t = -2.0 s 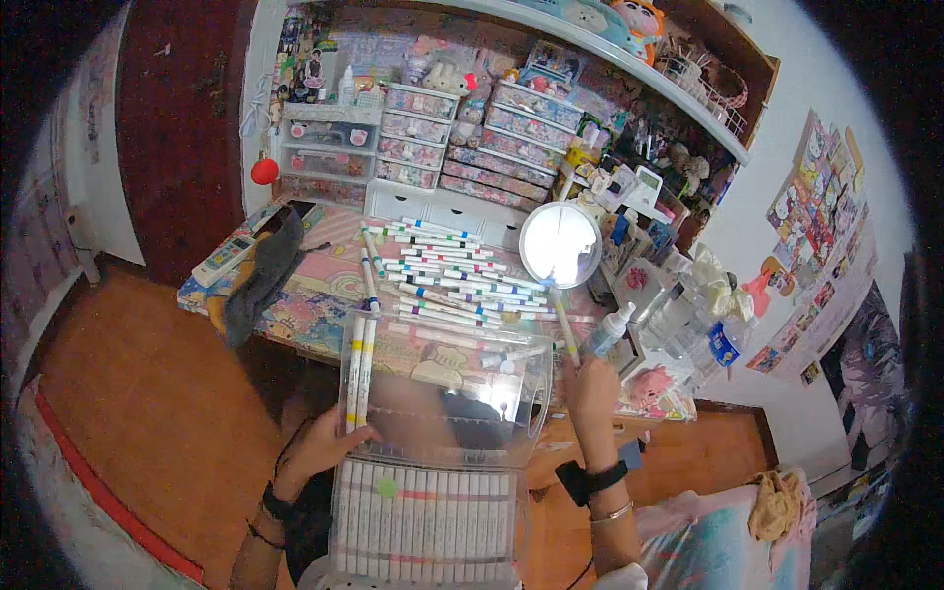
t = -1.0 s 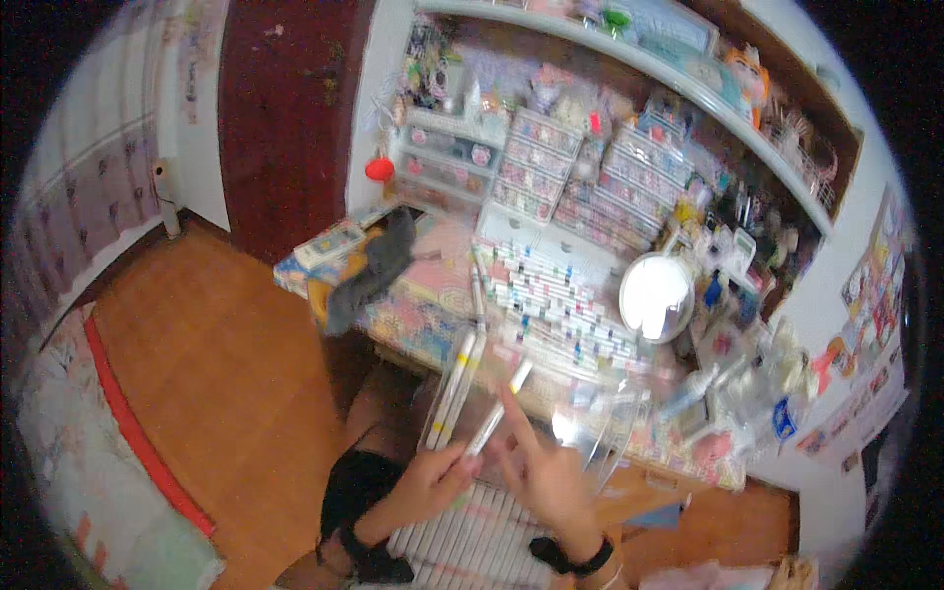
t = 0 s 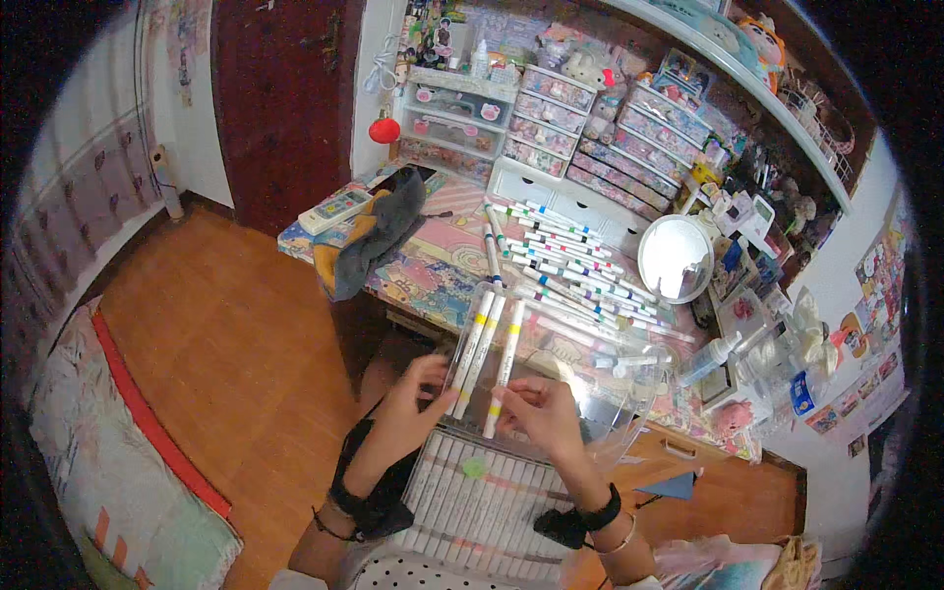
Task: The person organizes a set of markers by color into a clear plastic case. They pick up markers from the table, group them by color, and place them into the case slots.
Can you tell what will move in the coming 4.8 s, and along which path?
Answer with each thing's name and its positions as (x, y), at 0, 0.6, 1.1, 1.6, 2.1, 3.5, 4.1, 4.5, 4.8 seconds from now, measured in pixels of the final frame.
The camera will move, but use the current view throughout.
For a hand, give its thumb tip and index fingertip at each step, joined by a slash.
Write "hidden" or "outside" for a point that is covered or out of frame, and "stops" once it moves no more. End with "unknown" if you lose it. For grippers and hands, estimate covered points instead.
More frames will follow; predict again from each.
white marker with yellow bands: (504, 369) (495, 360) (488, 362) (492, 361) (512, 369) (521, 364) (489, 353) stops
left hand: (452, 390)/(445, 360) (462, 397)/(463, 381) (463, 403)/(460, 383) (469, 410)/(461, 385) (455, 365)/(454, 322) (437, 368)/(441, 362) (470, 418)/(456, 373) stops
right hand: (498, 387)/(498, 395) (490, 355)/(496, 373) (481, 354)/(497, 366) (489, 359)/(490, 371) (508, 365)/(509, 376) (516, 391)/(511, 368) (491, 388)/(485, 348) (476, 370)/(503, 309) (473, 378)/(504, 303)

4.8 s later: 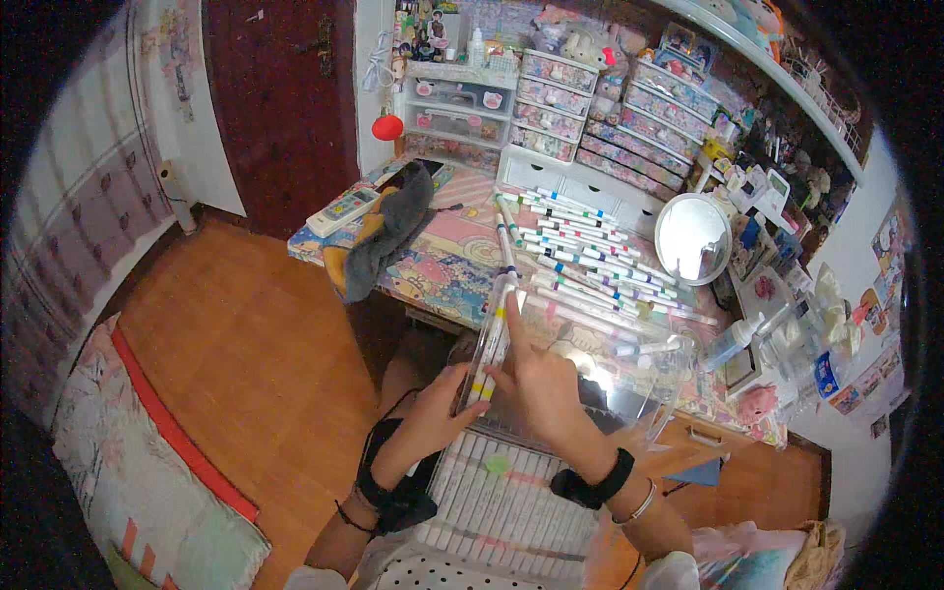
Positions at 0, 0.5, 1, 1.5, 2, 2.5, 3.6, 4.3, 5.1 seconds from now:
white marker with yellow bands: hidden hidden (417, 345) (480, 373) (523, 390) (470, 415) (514, 349) stops
left hand: (487, 408)/(477, 368) (484, 413)/(473, 365) (433, 359)/(421, 330) (417, 346)/(414, 340) (480, 452)/(474, 447) (463, 421)/(475, 414) (491, 416)/(470, 341) stops
right hand: (492, 372)/(519, 294) (488, 382)/(530, 294) (518, 395)/(532, 343) (542, 393)/(525, 387) (569, 352)/(553, 341) (491, 434)/(489, 415) (523, 327)/(532, 329) (518, 334)/(543, 291) (517, 335)/(542, 294)

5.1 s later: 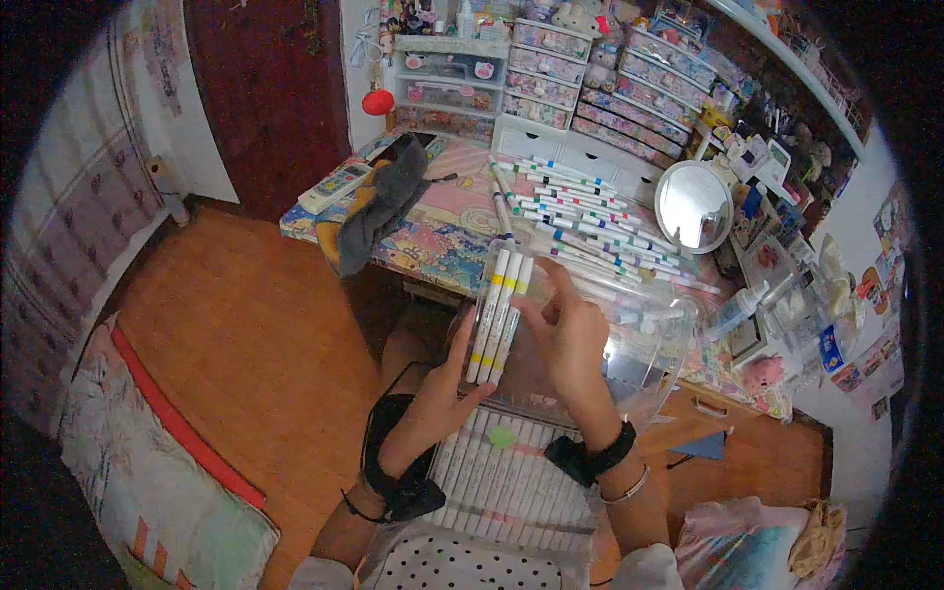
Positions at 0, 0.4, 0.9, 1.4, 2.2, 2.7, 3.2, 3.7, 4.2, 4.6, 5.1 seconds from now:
white marker with yellow bands: (499, 319) (499, 319) (499, 319) (499, 319) (499, 319) (515, 329) stops
white marker with yellow bands: (488, 316) (488, 316) (488, 316) (488, 316) (490, 317) (506, 317) stops
white marker with yellow bands: (510, 322) (510, 322) (513, 327) (556, 315) (531, 336) hidden hidden hidden hidden hidden hidden
left hand: (493, 386)/(467, 309) (493, 383)/(469, 311) (474, 372)/(472, 312) (477, 375)/(473, 321) (487, 380)/(479, 325) (489, 375)/(484, 348) (489, 377)/(481, 346) (486, 383)/(474, 302) (489, 387)/(494, 301) (489, 378)/(500, 300) (498, 350)/(514, 288)
right hand: (517, 303)/(541, 262) (517, 303)/(539, 261) (514, 286)/(531, 253) (535, 262)/(543, 238) (502, 269)/(519, 255) (507, 274)/(520, 257) (516, 310)/(522, 297) (557, 322)/(552, 280) (559, 332)/(539, 284) (564, 336)/(538, 284) (560, 344)/(538, 284)

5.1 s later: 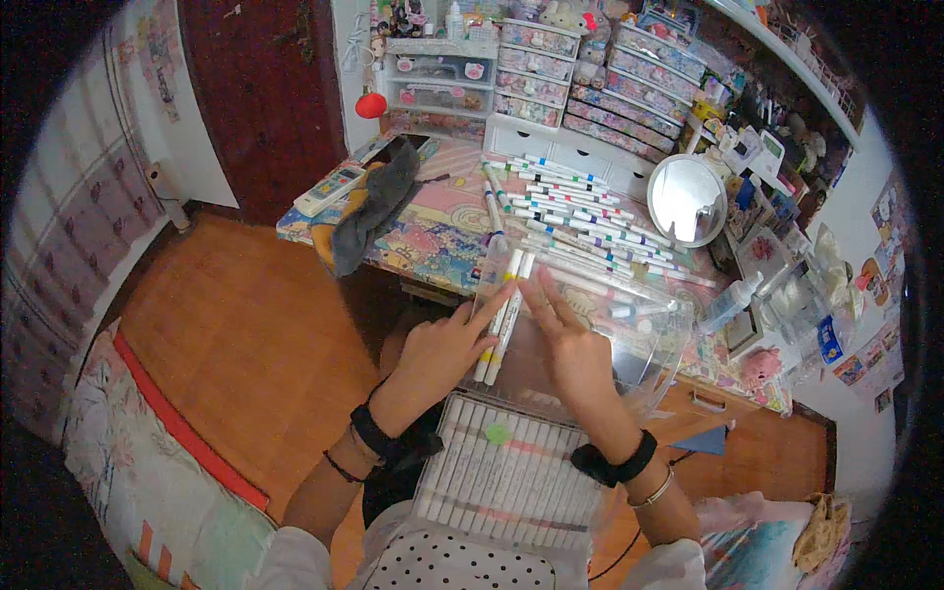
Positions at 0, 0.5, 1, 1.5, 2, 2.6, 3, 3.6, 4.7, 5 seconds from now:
left hand: (491, 347)/(505, 284) (476, 384)/(506, 292) (488, 373)/(509, 285) (488, 349)/(495, 281) (505, 284)/(513, 238) (508, 288)/(509, 243) (506, 294)/(506, 249) (478, 388)/(497, 292) (473, 386)/(510, 282) (475, 384)/(513, 279)

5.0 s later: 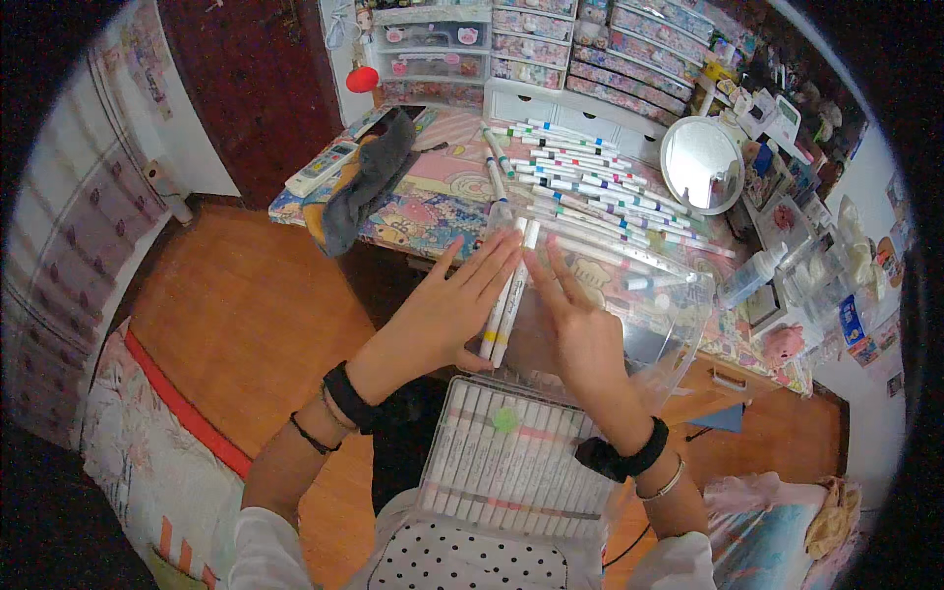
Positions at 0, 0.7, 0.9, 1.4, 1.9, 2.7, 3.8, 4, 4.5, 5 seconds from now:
white marker with yellow bands: hidden (573, 386) (530, 365) (468, 306) (456, 286) (461, 280) (464, 291) (461, 292) (478, 290) (482, 290)
left hand: (483, 365)/(518, 250) (529, 430)/(541, 392) (517, 426)/(532, 406) (497, 390)/(502, 369) (469, 366)/(440, 318) (477, 338)/(465, 320) (478, 339)/(478, 335) (477, 339)/(478, 334) (500, 351)/(496, 329) (506, 350)/(503, 331)
right hand: (558, 323)/(537, 250) (566, 276)/(588, 217) (563, 269)/(554, 261) (521, 317)/(516, 298) (493, 280)/(501, 272) (493, 299)/(521, 232) (495, 299)/(506, 219) (497, 299)/(507, 219) (530, 333)/(547, 251) (526, 331)/(536, 255)

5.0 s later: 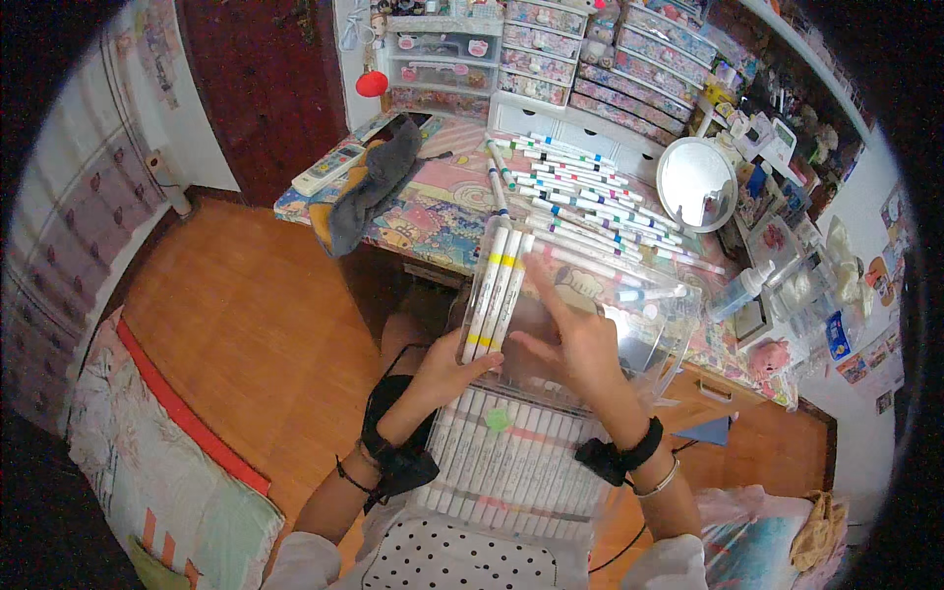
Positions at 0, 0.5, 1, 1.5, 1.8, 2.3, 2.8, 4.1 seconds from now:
left hand: (499, 355)/(497, 337) (493, 346)/(496, 333) (490, 334)/(497, 324) (490, 336)/(493, 324) (490, 335)/(493, 322) (461, 323)/(478, 328) (450, 337)/(465, 339) (448, 362)/(463, 357)
right hand: (520, 337)/(533, 264) (530, 330)/(518, 269) (534, 341)/(525, 278) (535, 339)/(524, 281) (532, 338)/(523, 278) (646, 388)/(643, 381) (619, 402)/(603, 416) (624, 408)/(618, 404)

